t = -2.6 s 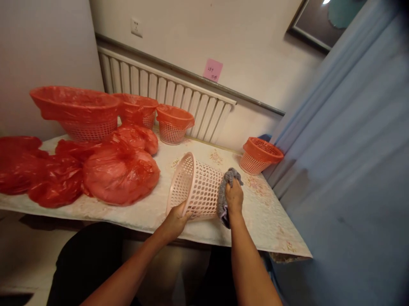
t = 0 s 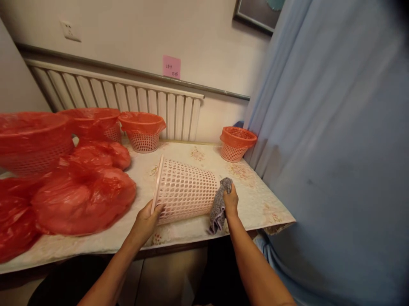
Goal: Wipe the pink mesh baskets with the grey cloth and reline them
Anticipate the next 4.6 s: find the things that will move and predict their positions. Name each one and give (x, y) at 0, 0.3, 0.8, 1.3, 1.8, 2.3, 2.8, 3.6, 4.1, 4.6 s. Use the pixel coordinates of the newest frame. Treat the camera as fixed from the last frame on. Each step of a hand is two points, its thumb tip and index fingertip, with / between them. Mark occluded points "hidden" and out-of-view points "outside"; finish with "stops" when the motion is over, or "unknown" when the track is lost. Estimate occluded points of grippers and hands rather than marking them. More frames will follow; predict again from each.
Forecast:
pink mesh basket: (185, 190) (184, 190) (183, 189) (183, 189) (182, 190) (170, 183) (162, 182) (165, 188) (170, 190) (175, 191)
grey cloth: (220, 204) (220, 207) (217, 207) (216, 208) (217, 203) (174, 180) (168, 177) (169, 180) (187, 183) (202, 199)
left hand: (165, 203)/(166, 202) (164, 205)/(165, 203) (163, 207)/(164, 204) (163, 210)/(165, 205) (162, 211)/(165, 205) (158, 200)/(166, 193) (156, 199)/(162, 200) (156, 206)/(162, 195) (157, 202)/(164, 198) (154, 203)/(162, 199)
right hand: (227, 189)/(228, 182) (221, 184)/(220, 182) (218, 183)/(218, 186) (217, 183)/(218, 186) (221, 180)/(222, 183) (163, 201)/(163, 183) (163, 182)/(158, 166) (161, 176)/(156, 163) (183, 177)/(180, 171) (204, 192)/(207, 184)

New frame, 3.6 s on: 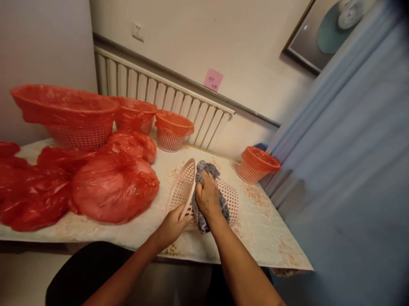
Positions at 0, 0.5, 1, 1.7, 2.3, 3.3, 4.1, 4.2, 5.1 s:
pink mesh basket: (201, 198) (209, 202) (210, 203) (209, 203) (212, 206) (209, 211) (212, 212) (214, 210) (211, 202)
grey cloth: (208, 190) (221, 198) (231, 218) (208, 195) (211, 200) (205, 204) (209, 205) (209, 205) (218, 199)
left hand: (192, 215)/(197, 204) (197, 212)/(199, 209) (191, 211)/(194, 207) (189, 212)/(192, 207) (198, 211)/(200, 204) (189, 220)/(194, 210) (192, 227)/(200, 208) (192, 229)/(199, 209) (195, 218)/(198, 208)
right hand: (201, 185)/(198, 170) (219, 191)/(216, 183) (236, 212)/(238, 203) (202, 188)/(199, 179) (208, 195)/(206, 182) (198, 208)/(196, 190) (203, 206)/(202, 188) (202, 208)/(201, 190) (218, 197)/(217, 185)

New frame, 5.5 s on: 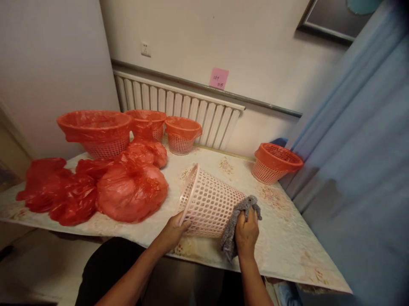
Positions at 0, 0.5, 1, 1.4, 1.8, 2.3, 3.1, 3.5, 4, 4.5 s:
pink mesh basket: (212, 205) (211, 207) (212, 208) (210, 207) (211, 207) (210, 209) (208, 216) (205, 213) (209, 210) (210, 209)
grey cloth: (238, 221) (205, 203) (208, 206) (230, 212) (238, 224) (209, 207) (214, 215) (234, 214) (230, 219) (213, 207)
left hand: (193, 221)/(197, 212) (190, 227)/(195, 216) (192, 229)/(198, 214) (194, 225)/(198, 211) (194, 226)/(199, 216) (192, 235)/(198, 228) (203, 257)/(212, 243) (208, 243)/(214, 221) (206, 239)/(213, 222) (200, 244)/(211, 245)
right hand: (244, 212)/(244, 204) (195, 216)/(194, 196) (200, 210)/(199, 191) (231, 202)/(228, 194) (238, 221)/(240, 210) (200, 214)/(198, 194) (211, 211)/(206, 194) (234, 204)/(228, 195) (228, 227)/(229, 212) (207, 206)/(204, 188)

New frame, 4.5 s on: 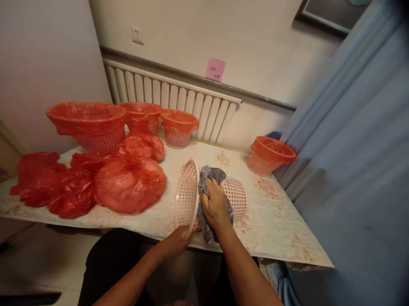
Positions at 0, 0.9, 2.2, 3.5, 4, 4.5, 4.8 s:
grey cloth: (212, 196) (240, 206) (222, 199) (211, 199) (224, 205) (227, 210) (211, 203)
left hand: (200, 230)/(210, 231) (204, 224)/(212, 210) (202, 224)/(210, 210) (199, 237)/(209, 232) (203, 226)/(211, 211) (204, 229)/(213, 218) (202, 234)/(209, 229)
right hand: (206, 195)/(203, 179) (245, 195)/(242, 190) (222, 194)/(217, 183) (206, 202)/(203, 183) (226, 196)/(221, 187) (225, 218)/(224, 203) (206, 213)/(202, 192)

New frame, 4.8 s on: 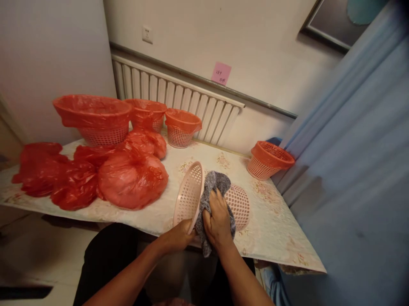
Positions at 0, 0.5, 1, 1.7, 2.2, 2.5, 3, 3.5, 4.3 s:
grey cloth: (214, 201) (214, 199) (219, 203) (240, 213) (240, 214) (240, 213) (239, 213) (237, 213) (234, 207)
left hand: (204, 231)/(210, 227) (198, 241)/(211, 236) (206, 227)/(214, 209) (205, 227)/(213, 212) (205, 217)/(211, 204) (205, 218)/(212, 206) (203, 218)/(210, 206) (204, 218)/(210, 206) (202, 214)/(209, 203)
right hand: (208, 211)/(206, 191) (211, 194)/(205, 181) (220, 194)/(213, 186) (244, 200)/(240, 198) (244, 201)/(240, 197) (244, 202)/(241, 196) (243, 202)/(241, 195) (240, 205)/(238, 196) (235, 195)/(230, 189)

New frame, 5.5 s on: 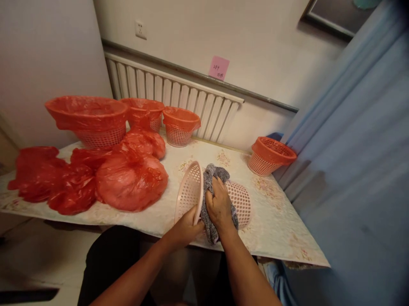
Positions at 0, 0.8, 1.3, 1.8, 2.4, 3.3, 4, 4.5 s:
grey cloth: (215, 196) (231, 211) (215, 197) (217, 201) (230, 208) (220, 203) (236, 212) (221, 204)
left hand: (207, 222)/(212, 206) (207, 220)/(213, 202) (205, 231)/(214, 220) (210, 223)/(217, 203) (212, 227)/(219, 207) (216, 231)/(220, 208) (215, 237)/(223, 211) (211, 255)/(230, 238)
right hand: (211, 192)/(206, 178) (230, 216)/(228, 202) (210, 196)/(206, 179) (217, 198)/(212, 183) (228, 214)/(227, 200) (217, 195)/(210, 188) (237, 213)/(234, 200) (219, 202)/(208, 194)

